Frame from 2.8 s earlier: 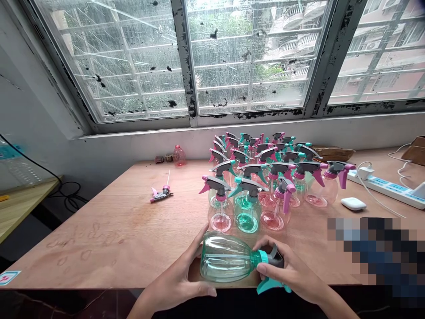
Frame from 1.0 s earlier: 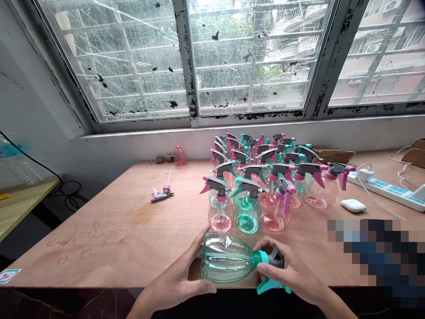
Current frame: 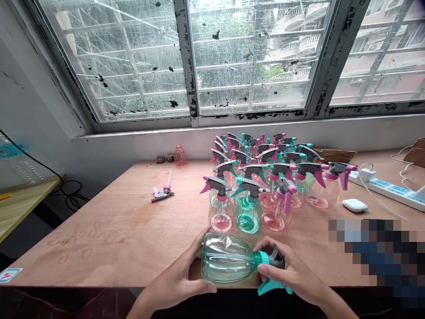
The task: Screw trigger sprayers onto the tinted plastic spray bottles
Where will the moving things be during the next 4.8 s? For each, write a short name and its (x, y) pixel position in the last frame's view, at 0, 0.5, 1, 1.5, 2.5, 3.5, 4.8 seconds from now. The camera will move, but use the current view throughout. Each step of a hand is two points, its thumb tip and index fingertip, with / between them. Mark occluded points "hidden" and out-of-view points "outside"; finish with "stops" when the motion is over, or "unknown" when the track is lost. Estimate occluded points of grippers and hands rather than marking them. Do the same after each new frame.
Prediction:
left hand: (214, 290)/(208, 225) (214, 290)/(209, 226) (214, 290)/(208, 225) (214, 291)/(208, 225) (215, 295)/(210, 226) (210, 281)/(206, 224) (213, 288)/(208, 225)
right hand: (257, 265)/(256, 257) (256, 265)/(255, 256) (256, 265)/(255, 257) (257, 265)/(255, 257) (256, 265)/(255, 257) (257, 257)/(256, 252) (258, 256)/(257, 252)

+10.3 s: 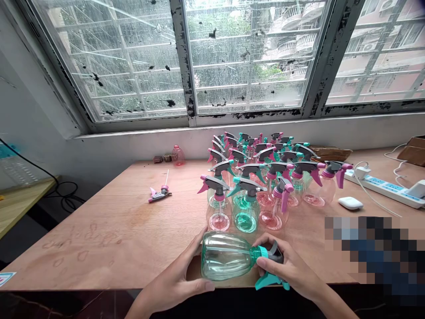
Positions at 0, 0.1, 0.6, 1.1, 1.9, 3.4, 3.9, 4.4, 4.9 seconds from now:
green tinted plastic bottle: (228, 256) (228, 256) (227, 257) (227, 257) (227, 255) (228, 258) (229, 258) (227, 260) (232, 284)
teal and grey trigger sprayer: (273, 263) (273, 263) (272, 263) (272, 263) (272, 263) (273, 263) (273, 263) (273, 267) (286, 296)
left hand: (211, 285)/(206, 228) (209, 281)/(204, 225) (211, 284)/(205, 226) (211, 286)/(207, 228) (208, 277)/(203, 225) (211, 288)/(207, 229) (211, 286)/(207, 229) (211, 291)/(208, 230) (197, 281)/(218, 269)
right hand: (256, 258)/(255, 252) (256, 258)/(255, 252) (257, 259)/(255, 252) (256, 259)/(255, 253) (256, 259)/(255, 252) (256, 257)/(254, 251) (256, 256)/(255, 250) (256, 259)/(255, 257) (264, 274)/(268, 287)

